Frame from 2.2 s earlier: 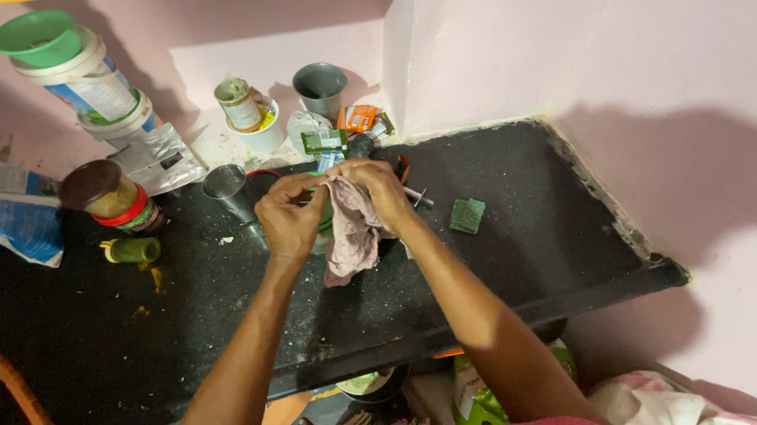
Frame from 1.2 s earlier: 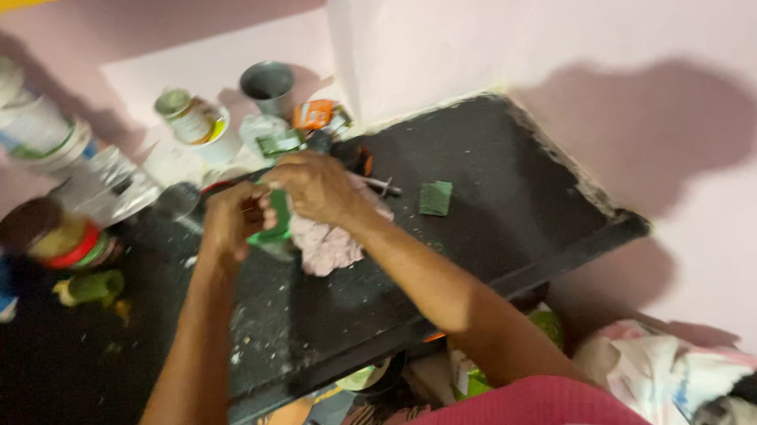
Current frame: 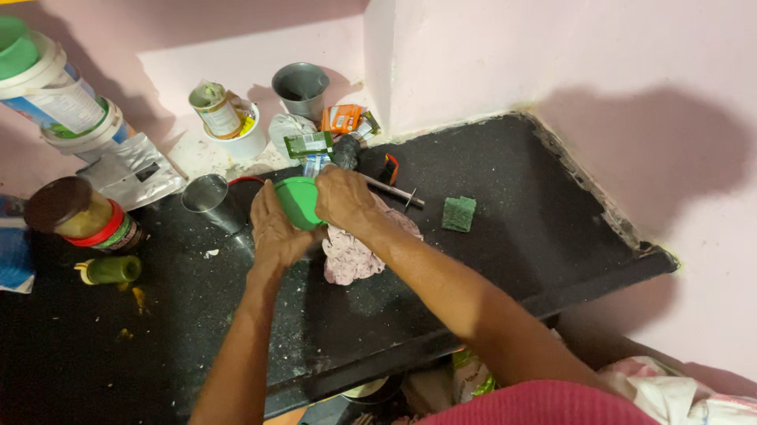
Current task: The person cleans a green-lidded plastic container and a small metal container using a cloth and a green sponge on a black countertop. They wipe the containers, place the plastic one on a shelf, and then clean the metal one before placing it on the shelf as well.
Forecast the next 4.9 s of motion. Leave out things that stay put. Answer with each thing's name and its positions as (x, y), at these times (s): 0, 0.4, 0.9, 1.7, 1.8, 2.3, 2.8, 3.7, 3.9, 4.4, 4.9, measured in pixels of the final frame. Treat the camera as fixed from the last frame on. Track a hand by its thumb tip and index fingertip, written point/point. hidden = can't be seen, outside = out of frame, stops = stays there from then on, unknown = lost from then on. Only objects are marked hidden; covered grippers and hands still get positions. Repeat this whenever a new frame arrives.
left hand: (327, 234)/(263, 181) (325, 236)/(265, 179) (321, 236)/(271, 179) (323, 243)/(285, 178) (319, 247)/(288, 180) (305, 249)/(294, 177) (332, 246)/(299, 180) (307, 254)/(293, 171) (305, 258)/(303, 181) (316, 246)/(274, 179) (314, 249)/(281, 180)
right hand: (324, 193)/(328, 189) (316, 187)/(315, 184) (313, 185)/(312, 180) (313, 187)/(313, 183) (310, 181)/(309, 177) (307, 191)/(311, 188) (336, 210)/(333, 208) (312, 212)/(316, 211) (300, 191)/(304, 192) (317, 211)/(320, 211) (307, 195)/(311, 196)

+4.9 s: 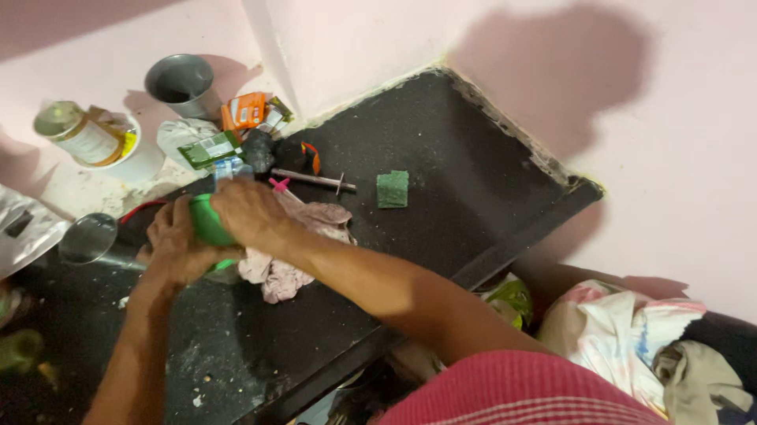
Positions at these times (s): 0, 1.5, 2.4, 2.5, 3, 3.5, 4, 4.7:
pale pink cloth: (284, 267) (278, 269) (283, 262) (280, 261) (286, 262) (250, 197) (236, 194) (241, 218)
green-lidded clear plastic container: (213, 228) (208, 238) (214, 239) (206, 238) (212, 245) (198, 252) (198, 252) (205, 259)
left hand: (245, 263)/(188, 196) (223, 280)/(190, 192) (246, 267)/(189, 197) (241, 273)/(174, 189) (241, 282)/(159, 183) (291, 237)/(269, 207) (115, 202)/(105, 167) (176, 247)/(181, 239)
right hand: (221, 207)/(226, 206) (245, 214)/(241, 211) (205, 197)/(205, 193) (210, 199)/(209, 197) (234, 212)/(228, 211) (176, 110)/(163, 108) (213, 143)/(206, 122) (202, 233)/(182, 220)

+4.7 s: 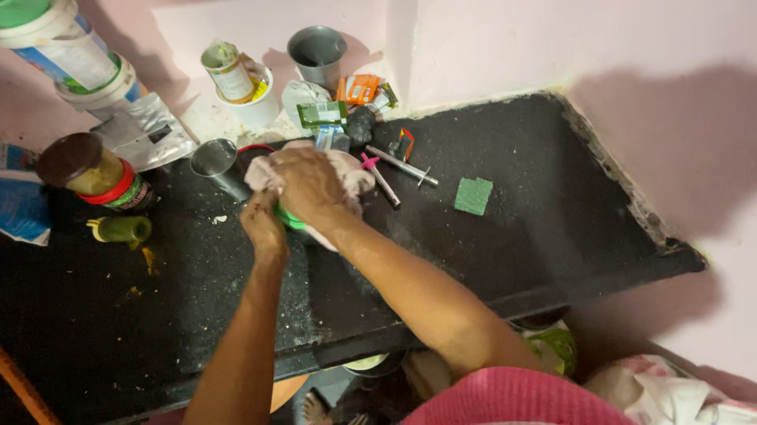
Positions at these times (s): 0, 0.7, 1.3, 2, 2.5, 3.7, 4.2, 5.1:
pale pink cloth: (337, 183) (332, 222) (330, 220) (321, 213) (308, 212) (330, 195) (336, 201) (324, 215)
green-lidded clear plastic container: (293, 210) (306, 196) (301, 195) (296, 172) (284, 168) (289, 179) (300, 187) (294, 178)
left hand: (276, 192)/(281, 187) (324, 234)/(324, 163) (312, 241)/(309, 157) (311, 185)/(314, 150) (310, 183)/(314, 151) (318, 178)/(321, 147) (315, 173)/(282, 144) (322, 201)/(291, 129)
right hand: (303, 186)/(291, 170) (349, 192)/(346, 180) (351, 188)/(342, 189) (342, 158)/(342, 145) (329, 157)/(317, 162) (331, 187)/(330, 179) (336, 197)/(343, 185) (334, 160)/(339, 145)

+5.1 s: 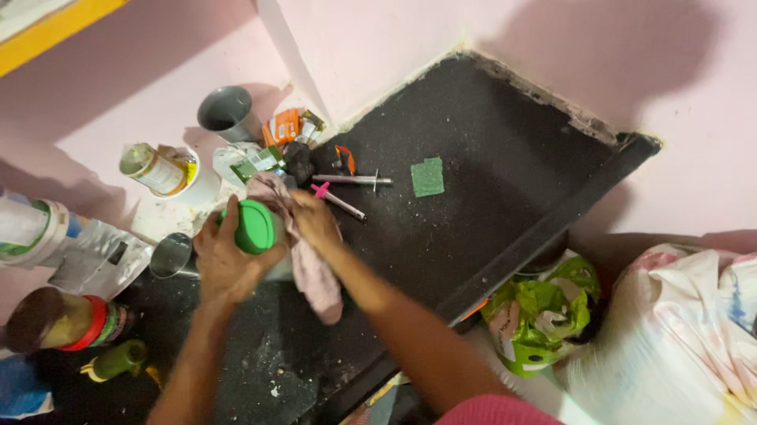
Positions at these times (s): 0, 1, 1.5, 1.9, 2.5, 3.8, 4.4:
pale pink cloth: (305, 254) (226, 264) (327, 158) (328, 178) (286, 236) hidden hidden
green-lidded clear plastic container: (258, 234) (300, 185) (291, 216) (283, 216) (208, 187) outside outside
left hand: (293, 243)/(235, 191) (330, 198)/(282, 139) (307, 231)/(277, 170) (302, 238)/(276, 172) (212, 190)/(161, 131) outside outside
right hand: (292, 200)/(290, 185) (237, 262)/(243, 227) (283, 215)/(287, 182) (292, 187)/(290, 151) (249, 222)/(240, 171) outside outside

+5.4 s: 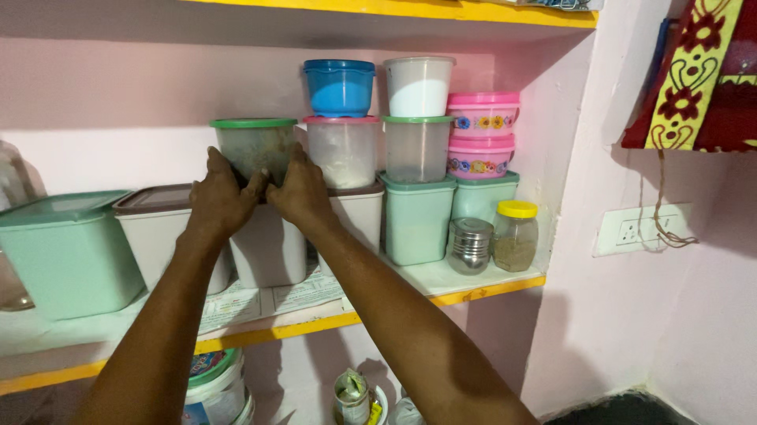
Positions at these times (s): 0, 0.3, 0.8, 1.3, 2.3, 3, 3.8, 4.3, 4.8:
left hand: (264, 174)/(207, 149) (251, 184)/(216, 164) (254, 212)/(267, 181) (341, 296)/(343, 257) outside outside outside outside outside
right hand: (268, 182)/(287, 148) (259, 195)/(291, 142) (264, 222)/(272, 160) (347, 299)/(340, 247) outside outside outside outside outside

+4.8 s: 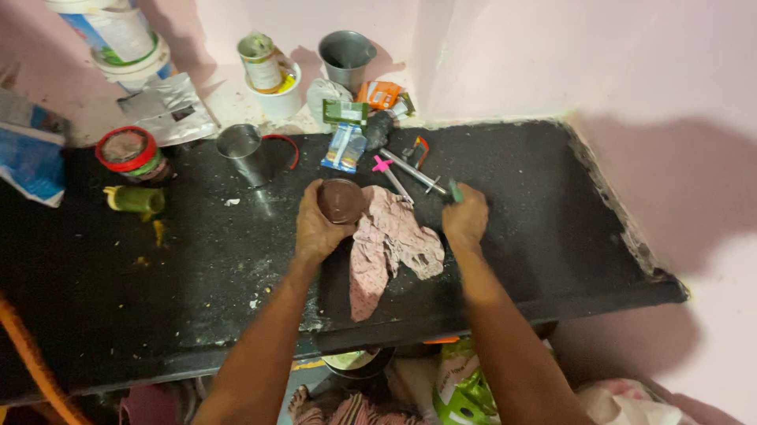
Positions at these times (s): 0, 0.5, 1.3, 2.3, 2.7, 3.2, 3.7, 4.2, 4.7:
small brown-lidded jar: (341, 203) (311, 209) (310, 199) (297, 202) (305, 201) (305, 197) stops
green sponge scouring pad: (455, 191) (316, 194) (300, 205) (288, 194) (309, 187) (303, 183) (296, 179) (300, 181) (304, 196)
left hand: (354, 227)/(317, 181) (335, 232)/(306, 187) (315, 227)/(305, 180) (310, 228)/(305, 188) (312, 229)/(302, 183) (314, 227)/(303, 181) stops
right hand: (453, 201)/(455, 185) (330, 220)/(316, 206) (307, 218)/(297, 204) (296, 202)/(296, 192) (321, 194)/(322, 189) (316, 199)/(321, 198) (302, 180)/(299, 176) (308, 188)/(302, 181) (314, 195)/(318, 186)

